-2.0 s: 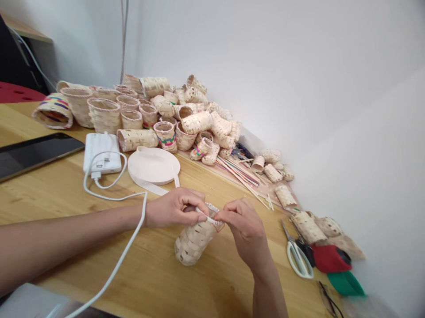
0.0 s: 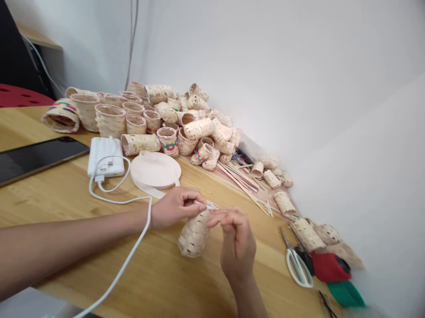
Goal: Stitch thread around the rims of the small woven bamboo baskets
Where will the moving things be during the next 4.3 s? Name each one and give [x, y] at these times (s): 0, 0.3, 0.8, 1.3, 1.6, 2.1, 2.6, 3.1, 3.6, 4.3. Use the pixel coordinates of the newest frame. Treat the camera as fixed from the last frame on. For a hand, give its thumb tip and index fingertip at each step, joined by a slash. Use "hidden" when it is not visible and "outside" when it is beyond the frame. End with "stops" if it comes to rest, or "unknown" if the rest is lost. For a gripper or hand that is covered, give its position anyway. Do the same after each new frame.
left hand: [207, 208]/[206, 213] [204, 211]/[209, 214] [205, 208]/[211, 210] [204, 207]/[209, 208] [204, 204]/[208, 207] [206, 209]/[209, 213] [205, 204]/[211, 203] [204, 201]/[210, 199] [202, 200]/[209, 199] [209, 226]/[205, 229]
right hand: [228, 219]/[220, 225] [235, 204]/[230, 213] [221, 204]/[217, 209] [211, 209]/[210, 216] [222, 204]/[220, 204] [221, 203]/[218, 205] [210, 211]/[207, 214] [212, 207]/[211, 206] [203, 219]/[200, 226] [259, 226]/[253, 222]

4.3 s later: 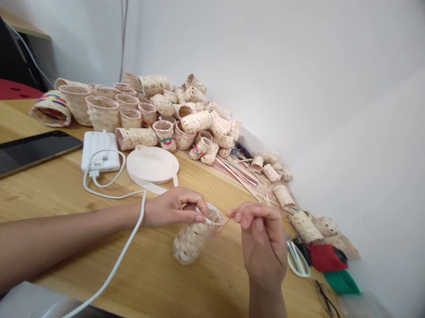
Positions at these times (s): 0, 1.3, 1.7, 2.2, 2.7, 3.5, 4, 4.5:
left hand: [207, 219]/[203, 222] [209, 221]/[200, 228] [208, 225]/[203, 232] [207, 225]/[205, 229] [206, 208]/[203, 214] [206, 204]/[203, 210] [201, 194]/[200, 198] [200, 197]/[209, 188]
right hand: [258, 218]/[252, 214] [218, 217]/[210, 224] [214, 220]/[208, 231] [220, 216]/[222, 218] [229, 207]/[222, 204] [222, 205]/[217, 206] [222, 209]/[221, 209] [230, 214]/[227, 216]

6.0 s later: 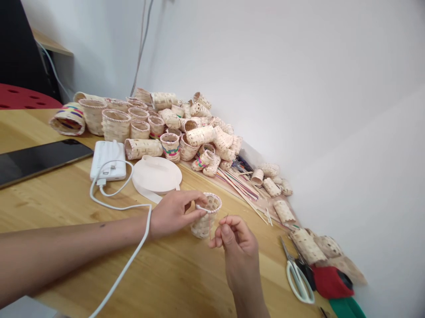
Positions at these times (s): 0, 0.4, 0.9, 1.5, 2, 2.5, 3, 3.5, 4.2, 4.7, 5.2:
left hand: [205, 211]/[206, 208] [209, 230]/[209, 232] [210, 233]/[209, 240] [210, 232]/[205, 239] [212, 235]/[205, 241] [211, 235]/[205, 241] [207, 214]/[211, 217] [207, 213]/[215, 217] [210, 225]/[208, 229] [207, 220]/[202, 228] [206, 221]/[203, 229]
right hand: [224, 223]/[220, 225] [253, 229]/[251, 230] [232, 228]/[224, 227] [227, 231]/[213, 232] [223, 233]/[209, 240] [219, 229]/[216, 230] [232, 222]/[226, 218] [221, 224]/[215, 222] [221, 227]/[214, 227] [219, 228]/[214, 230] [213, 230]/[209, 229]

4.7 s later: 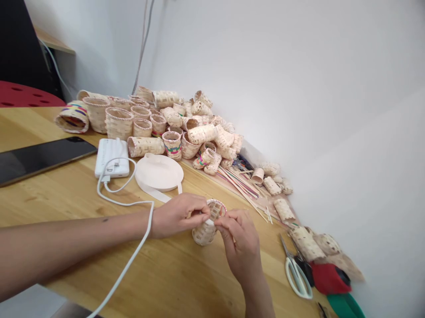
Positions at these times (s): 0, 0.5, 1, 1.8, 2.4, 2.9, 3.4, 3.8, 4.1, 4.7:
left hand: [208, 216]/[204, 223] [208, 217]/[205, 225] [212, 217]/[209, 222] [214, 216]/[209, 223] [210, 219]/[216, 224] [214, 217]/[211, 225] [213, 216]/[208, 223] [210, 212]/[204, 218] stops
right hand: [220, 224]/[215, 225] [214, 225]/[210, 225] [217, 223]/[213, 226] [222, 220]/[217, 219] [221, 222]/[217, 225] [222, 222]/[217, 226] [233, 217]/[228, 213] [223, 217]/[218, 217] [223, 219]/[214, 221] [222, 229]/[212, 233]

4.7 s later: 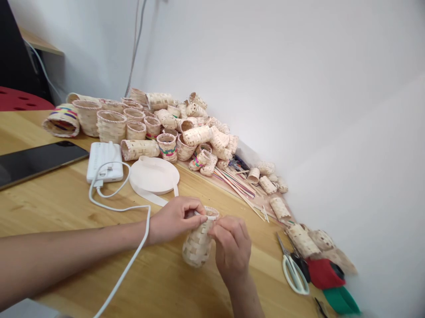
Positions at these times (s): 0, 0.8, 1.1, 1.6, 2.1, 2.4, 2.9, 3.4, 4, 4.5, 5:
left hand: [207, 218]/[201, 224] [203, 213]/[204, 220] [204, 215]/[204, 220] [205, 214]/[205, 221] [204, 211]/[204, 217] [204, 213]/[204, 219] [205, 213]/[205, 218] [203, 210]/[212, 209] [210, 222]/[213, 228] [210, 248]/[215, 254] [207, 246]/[209, 252]
right hand: [218, 231]/[209, 235] [219, 212]/[217, 214] [216, 216]/[214, 219] [217, 217]/[214, 221] [221, 216]/[219, 212] [215, 217]/[213, 219] [215, 224]/[211, 228] [234, 216]/[227, 213] [254, 220]/[252, 213] [231, 206]/[229, 205] [229, 210]/[226, 208]

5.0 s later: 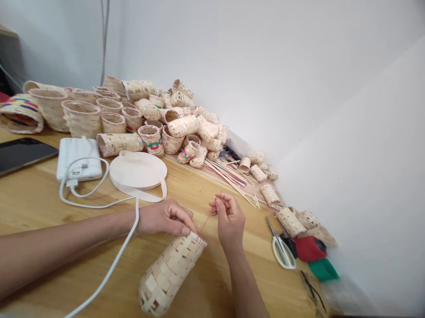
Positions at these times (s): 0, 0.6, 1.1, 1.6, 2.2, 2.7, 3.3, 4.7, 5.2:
left hand: [193, 236]/[197, 241] [194, 215]/[198, 221] [194, 219]/[194, 228] [194, 222]/[193, 231] [194, 221]/[194, 229] [194, 220]/[192, 228] [194, 221]/[192, 229] [196, 222]/[192, 229] [195, 226]/[192, 234]
right hand: [217, 198]/[215, 197] [211, 212]/[202, 210] [213, 213]/[199, 216] [208, 216]/[196, 224] [206, 218]/[196, 220] [210, 215]/[199, 220] [209, 215]/[198, 221] [205, 216]/[195, 223] [200, 219]/[201, 223]

